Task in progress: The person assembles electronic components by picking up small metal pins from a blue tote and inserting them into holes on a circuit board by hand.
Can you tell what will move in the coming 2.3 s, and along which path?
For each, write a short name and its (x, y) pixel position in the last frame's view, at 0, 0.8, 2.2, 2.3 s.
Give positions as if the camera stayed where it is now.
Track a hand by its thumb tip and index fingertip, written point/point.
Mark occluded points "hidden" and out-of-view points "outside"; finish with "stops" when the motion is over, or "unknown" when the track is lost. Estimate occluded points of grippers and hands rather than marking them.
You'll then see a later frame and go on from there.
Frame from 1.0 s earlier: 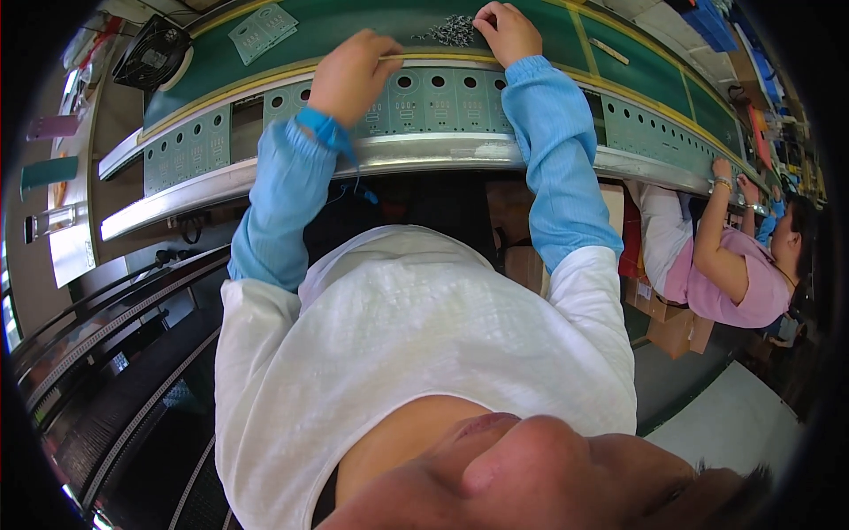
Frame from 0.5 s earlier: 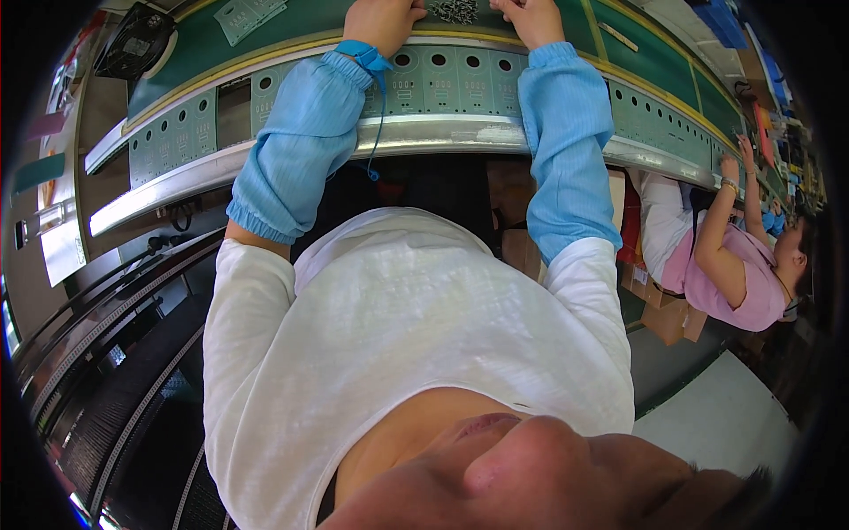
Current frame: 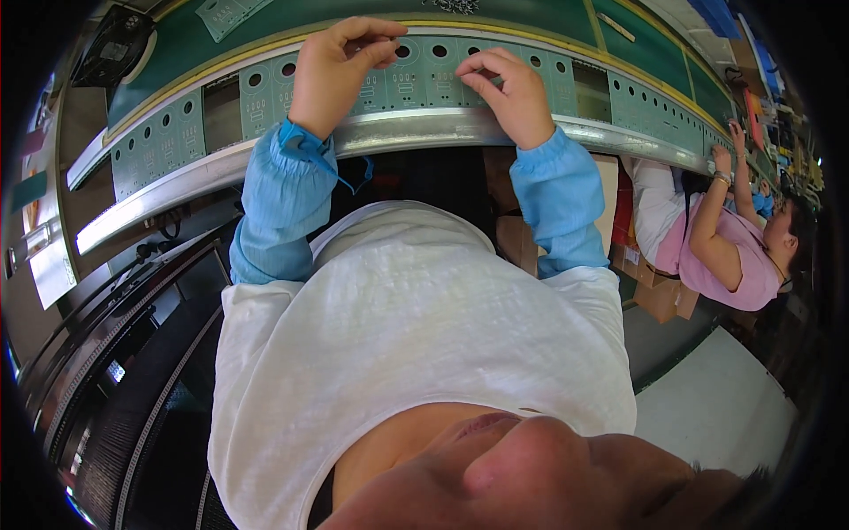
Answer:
small metal pin: (458, 76) (440, 75) stops
small bunch of metal pins: (395, 42) (383, 47) (367, 48) (369, 48)
left hand: (391, 43)/(400, 32) (383, 50)/(387, 44) (371, 53)/(373, 53) (369, 53)/(371, 54)
right hand: (465, 76)/(462, 69) (445, 81)/(444, 74) (461, 97)/(442, 79) (462, 90)/(444, 72)

